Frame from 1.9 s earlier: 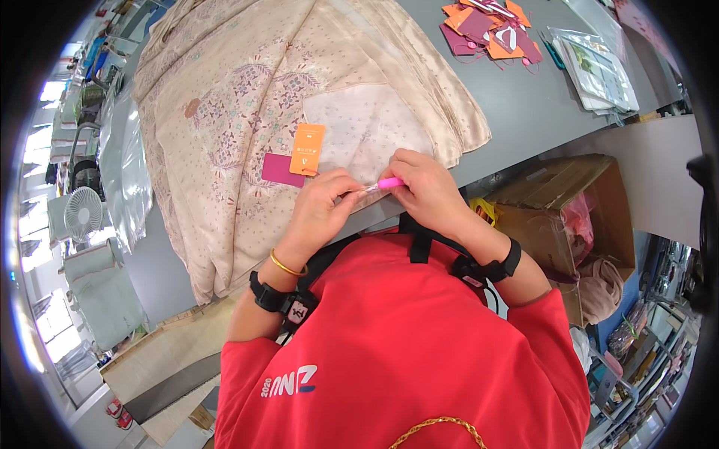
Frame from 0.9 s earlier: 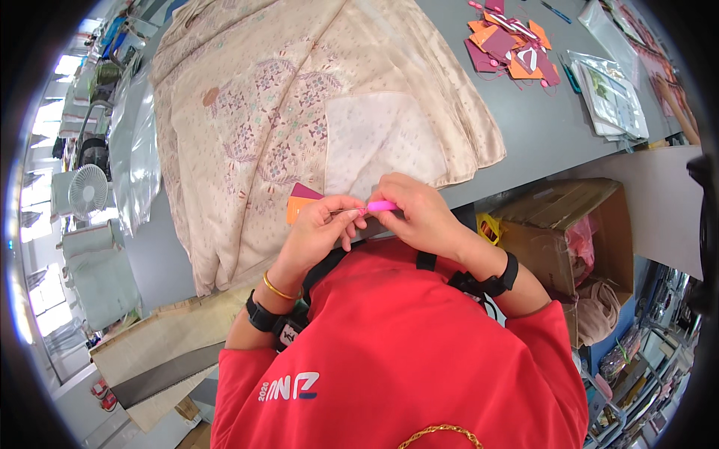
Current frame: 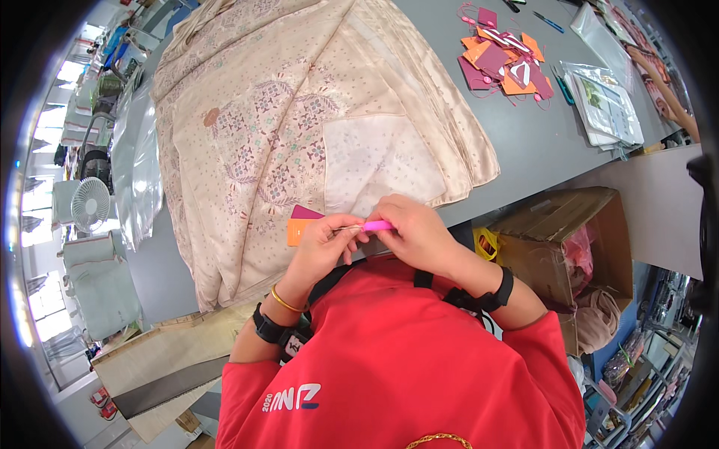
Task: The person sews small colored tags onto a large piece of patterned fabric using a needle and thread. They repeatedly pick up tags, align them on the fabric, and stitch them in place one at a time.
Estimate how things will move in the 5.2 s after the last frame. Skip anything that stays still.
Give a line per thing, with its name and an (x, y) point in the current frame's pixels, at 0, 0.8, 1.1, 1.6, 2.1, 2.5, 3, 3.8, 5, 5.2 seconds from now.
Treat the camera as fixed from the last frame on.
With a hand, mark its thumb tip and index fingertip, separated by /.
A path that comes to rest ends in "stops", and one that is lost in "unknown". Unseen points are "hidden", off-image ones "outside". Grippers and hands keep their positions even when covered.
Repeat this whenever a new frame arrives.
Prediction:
pink-handled hook needle: (375, 226) (417, 191) (420, 227) (451, 206) (459, 169) (467, 180) (461, 209) hidden (422, 222) (431, 218)
orange and maroon tag pair: (303, 224) (294, 212) (327, 159) hidden hidden hidden hidden hidden hidden hidden
beige patterned scarf: (335, 163) (330, 157) (318, 160) (233, 150) (237, 134) stops
beige patterned scarf: hidden hidden hidden (340, 156) (346, 156) (351, 154) (349, 156) (355, 156) (373, 116) (397, 150)
left hand: (355, 228)/(366, 225) (339, 223)/(347, 218) (376, 209)/(386, 190) (172, 117)/(170, 114) (393, 196)/(394, 187) (407, 207)/(407, 194) (399, 207)/(398, 207) (412, 221)/(403, 215) (463, 100)/(465, 96) (467, 90)/(466, 89)
right hand: (378, 232)/(377, 224) (401, 190)/(391, 165) (410, 213)/(402, 204) (444, 207)/(439, 194) (443, 174)/(440, 168) (459, 183)/(464, 177) (465, 211)/(466, 205) (435, 221)/(417, 209) (431, 225)/(412, 216) (429, 228)/(411, 217)

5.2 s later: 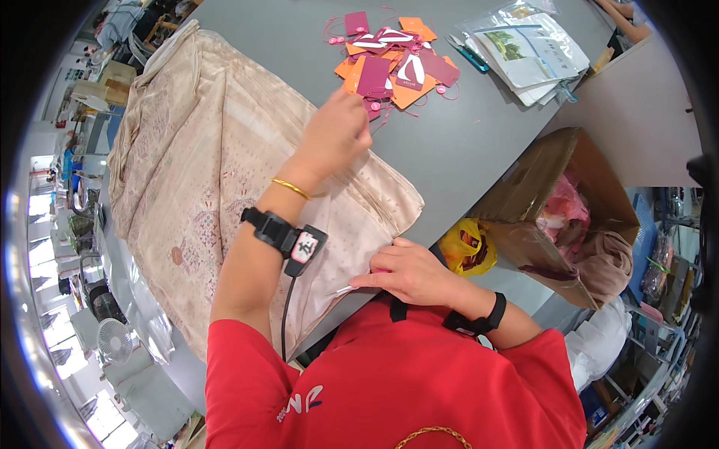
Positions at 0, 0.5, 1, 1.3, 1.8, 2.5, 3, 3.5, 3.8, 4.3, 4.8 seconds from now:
pink-handled hook needle: (376, 274) (367, 272) (363, 268) (367, 264) (389, 264) (392, 251) (406, 261) (378, 272) (367, 274) (368, 271) (360, 265)
orange and maroon tag pair: (370, 76) (209, 222) (268, 265) (272, 264) (274, 267) (277, 267) (277, 269) (281, 283) stops
beige patterned scarf: (320, 224) (279, 251) (268, 237) (270, 234) (271, 236) (279, 236) (279, 239) (281, 251) stops
left hand: (361, 126)/(360, 124) (192, 182)/(197, 178) (322, 282)/(328, 259) (328, 282)/(333, 256) (332, 285)/(337, 262) (352, 270)/(352, 268) (356, 273)/(356, 270) (335, 289)/(336, 284) (336, 281)/(339, 275) stops
right hand: (379, 282)/(356, 284) (379, 274)/(357, 276) (374, 271)/(356, 266) (380, 267)/(357, 265) (414, 264)/(386, 261) (395, 255)/(388, 248) (378, 271)/(385, 276) (361, 279)/(349, 272) (353, 278)/(348, 270) (354, 276)/(349, 270) (343, 283)/(345, 270)

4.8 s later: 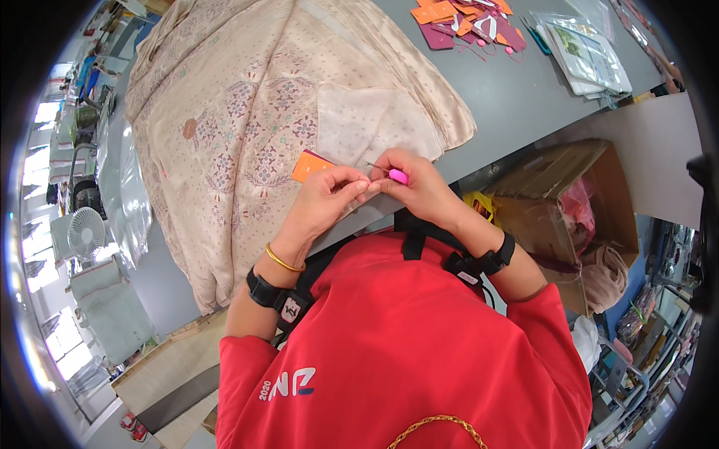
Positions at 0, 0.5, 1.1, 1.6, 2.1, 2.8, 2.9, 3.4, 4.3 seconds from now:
pink-handled hook needle: (395, 175) (379, 109) (447, 141) (436, 146) (422, 126) (421, 117) (416, 119) (413, 160) (415, 192)
beige patterned scarf: (317, 137) (312, 132) (277, 148) (213, 146) (208, 141) stops
beige patterned scarf: hidden hidden (351, 149) (351, 149) (307, 142) (308, 146) (306, 141) (308, 144) (310, 147)
left hand: (365, 184)/(369, 187) (359, 194)/(358, 192) (242, 113)/(241, 94) (154, 138)/(149, 138) (365, 187)/(361, 166) (351, 175)/(346, 174) (340, 164)/(335, 162) (364, 189)/(360, 176) (365, 195)/(361, 193)
right hand: (371, 190)/(377, 177) (363, 138)/(350, 91) (419, 152)/(416, 132) (414, 153)/(413, 151) (411, 140)/(420, 142) (407, 133)/(411, 128) (401, 134)/(407, 123) (413, 167)/(407, 158) (417, 192)/(420, 188)

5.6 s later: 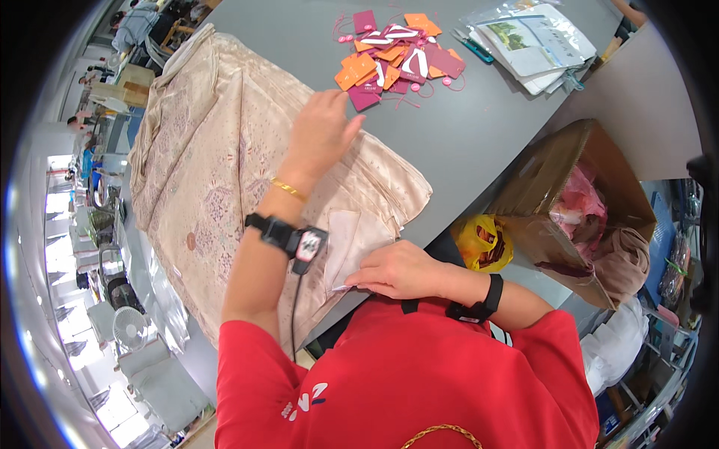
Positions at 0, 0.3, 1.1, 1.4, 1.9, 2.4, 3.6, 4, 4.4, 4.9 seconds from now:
pink-handled hook needle: (357, 283) (354, 282) (360, 276) (369, 271) (375, 268) (374, 266) (418, 256) (416, 254) (410, 234) (410, 242)
orange and maroon tag pair: (355, 72) (353, 70) (295, 218) (306, 211) (306, 210) (292, 236) (301, 247) (305, 247) (305, 244) (316, 238)
beige patterned scarf: (309, 213) (311, 208) (289, 256) (307, 261) (298, 254) (292, 253) (293, 260) (295, 263) (291, 261) (286, 206)
left hand: (353, 110)/(343, 108) (350, 109)/(345, 105) (244, 240)/(243, 238) (303, 224)/(295, 220) (283, 204)/(286, 205) (316, 281)/(321, 263) (354, 284)/(359, 268) (362, 270)/(360, 263) (357, 268)/(356, 268) (367, 264)/(363, 262)
right hand: (364, 288)/(354, 285) (361, 287)/(350, 283) (365, 281)/(353, 276) (367, 277)/(354, 273) (367, 275)/(354, 271) (367, 272)/(355, 265) (429, 265)/(410, 260) (438, 251)/(420, 247) (408, 245)/(405, 235) (389, 252)/(397, 253)

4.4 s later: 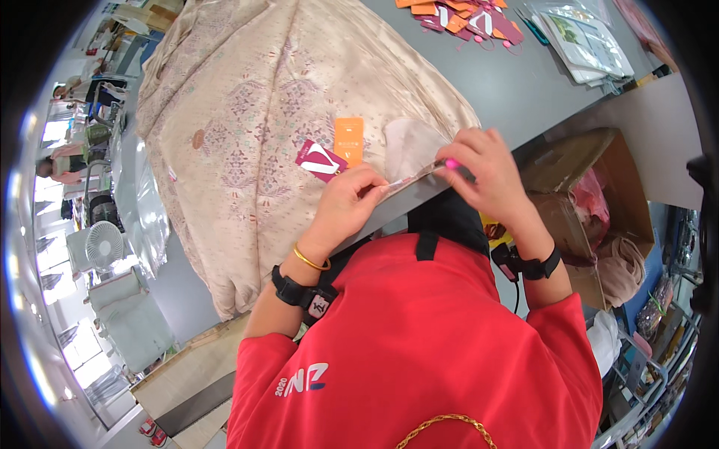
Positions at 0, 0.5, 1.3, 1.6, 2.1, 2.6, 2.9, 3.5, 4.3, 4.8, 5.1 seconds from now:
pink-handled hook needle: (451, 164) (446, 174) (445, 168) (433, 181) (406, 193) (402, 192) (411, 176) (435, 192) (452, 170) (447, 155) (455, 154)
orange and maroon tag pair: (336, 152) (347, 152) (337, 162) (313, 202) (308, 209) (315, 202) (316, 201) (344, 117) hidden hidden hidden
beige patterned scarf: (309, 174) (328, 116) (326, 116) (325, 141) (324, 150) (326, 149) (326, 150) (318, 141) (235, 158) (227, 156) (227, 156)
left hand: (384, 192)/(382, 192) (393, 191)/(389, 188) (388, 202)/(386, 194) (374, 211)/(373, 204) (368, 199)/(372, 199) (369, 208)/(371, 206) (370, 212)/(372, 210) (392, 189)/(389, 164) (175, 133)/(168, 133) (394, 195)/(389, 188) (374, 188)/(370, 193)
right hand: (446, 175)/(446, 163) (422, 181)/(430, 184) (414, 177)/(419, 188) (400, 186)/(392, 184) (396, 199)/(381, 188) (382, 206)/(381, 190) (384, 199)/(375, 161) (418, 179)/(415, 173) (432, 176)/(434, 154) (432, 161)/(442, 158) (431, 156)/(441, 159)

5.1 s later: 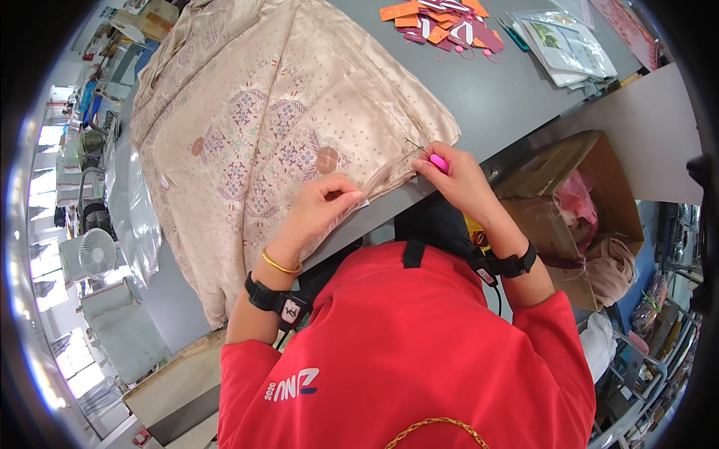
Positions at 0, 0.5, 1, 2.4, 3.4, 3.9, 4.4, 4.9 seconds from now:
pink-handled hook needle: (437, 162) (424, 173) (412, 189) hidden (380, 204) (385, 204) (418, 209) (417, 171)
orange and maroon tag pair: hidden hidden hidden hidden (269, 164) (284, 182) (286, 185) (311, 197)
beige patterned scarf: (312, 163) (311, 168) (306, 165) (348, 142) (306, 146) (310, 155) stops
left hand: (358, 197)/(355, 201) (290, 160)/(285, 159) (358, 216)/(353, 210) (398, 59)/(391, 56) (297, 184)/(310, 171) (337, 213)/(344, 190) (346, 219)/(352, 198) (364, 209)/(359, 208)
right hand: (413, 164)/(423, 167) (405, 174)/(418, 165) (405, 192)/(405, 187) (371, 229)/(362, 223) (376, 211)/(366, 203) (377, 208)/(367, 200) (423, 217)/(403, 203) (430, 190)/(417, 177)

